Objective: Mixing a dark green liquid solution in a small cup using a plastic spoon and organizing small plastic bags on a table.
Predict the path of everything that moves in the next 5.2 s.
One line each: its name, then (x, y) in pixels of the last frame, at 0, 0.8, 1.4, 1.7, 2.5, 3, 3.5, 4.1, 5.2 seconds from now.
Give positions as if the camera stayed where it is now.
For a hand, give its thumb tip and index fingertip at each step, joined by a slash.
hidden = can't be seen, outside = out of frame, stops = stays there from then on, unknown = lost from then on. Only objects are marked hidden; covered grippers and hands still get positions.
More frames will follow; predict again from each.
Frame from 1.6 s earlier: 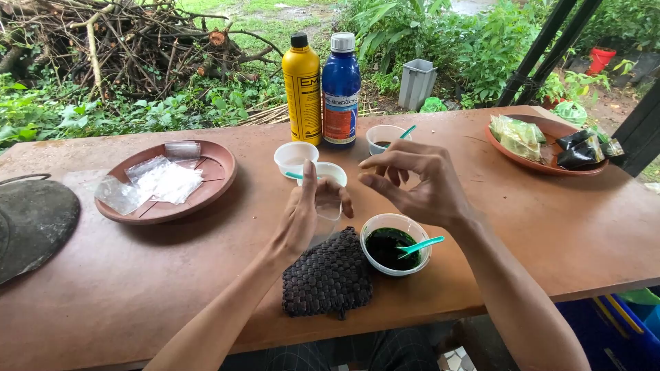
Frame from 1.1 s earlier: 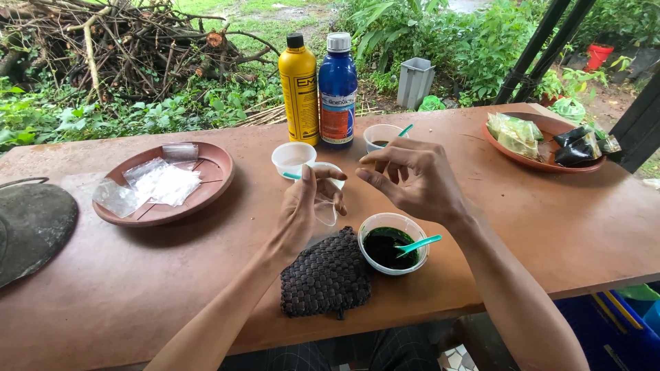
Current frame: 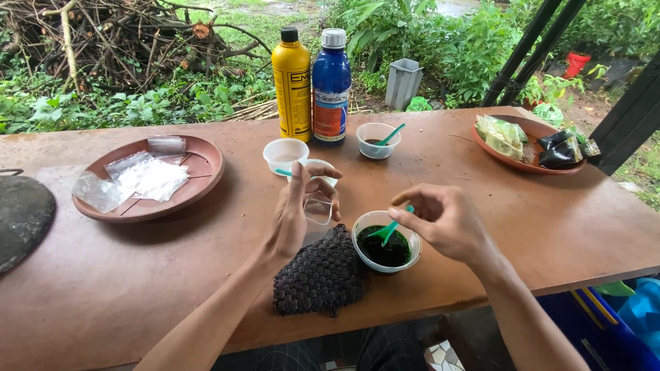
green plastic spoon: (391, 227) (374, 221) (391, 207) (394, 195) (389, 204) (379, 211) (385, 194) (380, 208) (379, 211)
left hand: (295, 165)/(341, 176) (298, 166)/(343, 179) (300, 167)/(345, 181) (301, 168)/(346, 182) (305, 169)/(345, 183) (304, 169)/(343, 183) (307, 170)/(346, 187) stops
right hand: (390, 218)/(389, 205) (355, 208)/(365, 214) (384, 199)/(385, 203) (388, 179)/(386, 181) (382, 168)/(383, 183) (376, 190)/(377, 199) (383, 164)/(383, 176) (373, 178)/(375, 188) (372, 180)/(376, 194)

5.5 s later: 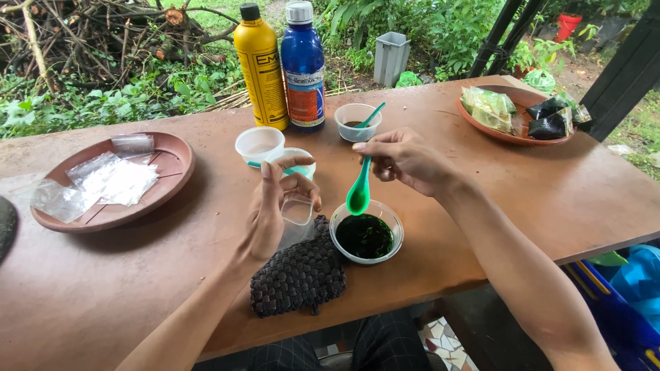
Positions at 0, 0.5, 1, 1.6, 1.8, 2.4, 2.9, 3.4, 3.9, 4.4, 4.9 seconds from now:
green plastic spoon: (362, 183) (341, 161) (302, 200) (298, 196) (305, 192) (324, 156) (359, 149) (359, 161) stops
left hand: (264, 164)/(312, 163) (261, 169)/(313, 155) (267, 172)/(311, 153) (259, 164)/(328, 195) (271, 159)/(330, 207) (256, 155)/(321, 183) (257, 158)/(315, 192) stops
right hand: (358, 148)/(360, 161) (345, 127)/(349, 142) (295, 181)/(298, 188) (294, 178)/(295, 183) (294, 171)/(299, 179) (333, 112)/(334, 129) (369, 110)/(375, 129) (364, 126)/(366, 138) stops

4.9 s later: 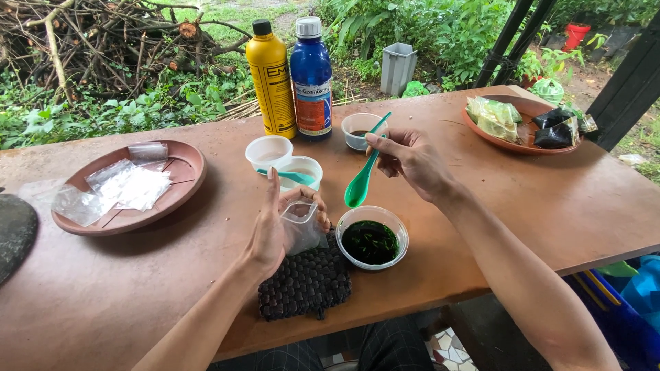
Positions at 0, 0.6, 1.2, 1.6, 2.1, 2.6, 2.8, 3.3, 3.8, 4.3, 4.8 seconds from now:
green plastic spoon: (364, 172) (365, 174) (370, 217) (361, 202) (378, 214) (377, 195) (372, 201) (369, 208) (368, 212) (370, 197) (362, 176)
left hand: (267, 171)/(321, 205) (274, 171)/(323, 205) (277, 171)/(319, 210) (276, 171)/(319, 209) (279, 171)/(320, 209) (280, 172)/(321, 210) (280, 170)/(320, 209) (281, 171)/(321, 209) (281, 171)/(322, 210) (280, 171)/(322, 209) (275, 172)/(326, 210)
right hand: (369, 138)/(370, 149) (370, 140)/(370, 151) (357, 186)/(360, 196) (360, 174)/(364, 183) (369, 190)/(369, 194) (374, 166)/(377, 175) (368, 172)/(370, 179) (360, 178)/(365, 187) (358, 184)/(363, 194) (365, 163)/(368, 174) (367, 145)/(367, 155)

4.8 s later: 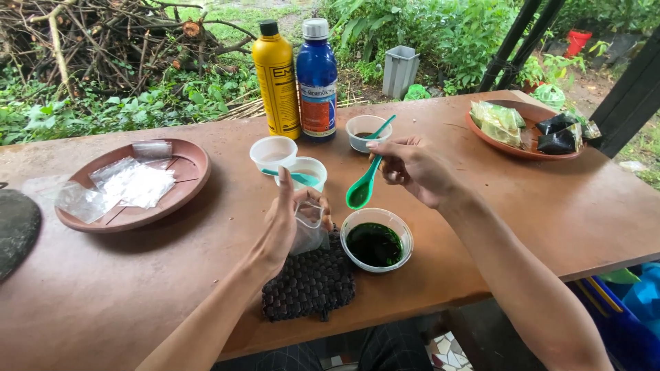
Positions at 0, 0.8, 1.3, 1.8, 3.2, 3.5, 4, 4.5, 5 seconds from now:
green plastic spoon: (367, 178) (316, 202) (368, 170) (370, 209) (377, 197) (378, 190) (377, 188) (359, 168) (315, 192)
right hand: (372, 148)/(372, 158) (313, 177)/(316, 186) (379, 126)/(375, 143) (362, 172)/(365, 187) (368, 161)/(370, 178) (372, 158)/(372, 172) (372, 157)/(375, 170) (359, 137)/(364, 152) (318, 165)/(319, 175)

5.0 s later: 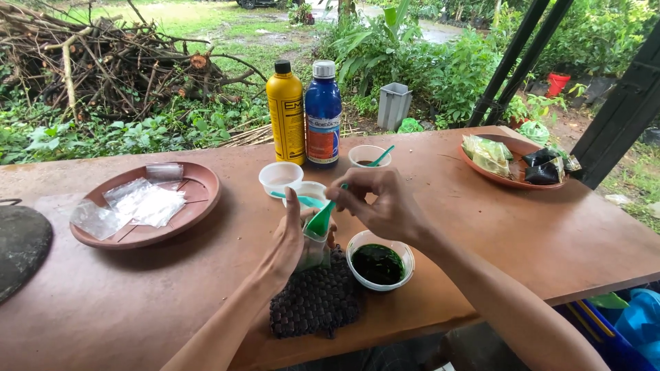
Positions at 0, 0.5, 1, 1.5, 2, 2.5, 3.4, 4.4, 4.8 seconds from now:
green plastic spoon: (325, 213) (370, 194) (382, 237) (375, 218) (376, 230) (373, 235) (374, 226) (326, 209) (365, 193)
right hand: (328, 189)/(329, 198) (385, 152)/(379, 171) (369, 205)/(373, 219) (376, 183)/(375, 202) (368, 192)/(370, 210) (363, 199)/(365, 216) (367, 188)/(369, 206) (331, 181)/(331, 192) (384, 147)/(377, 168)

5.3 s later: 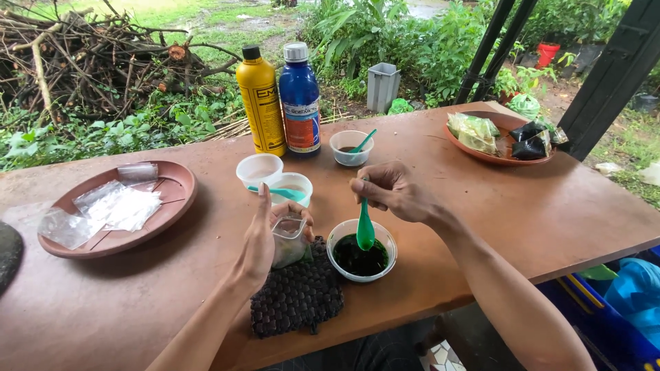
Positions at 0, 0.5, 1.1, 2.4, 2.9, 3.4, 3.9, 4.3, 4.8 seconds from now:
green plastic spoon: (365, 217) (360, 209) (355, 219) (355, 194) (302, 199) (338, 179) (354, 219) (352, 222) (351, 224)
right hand: (352, 183)/(358, 203) (357, 171)/(359, 191) (347, 183)/(351, 200) (352, 160)/(358, 176) (303, 165)/(306, 179) (350, 128)/(345, 153) (342, 181)/(347, 197) (337, 191)/(342, 206) (335, 193)/(342, 209)

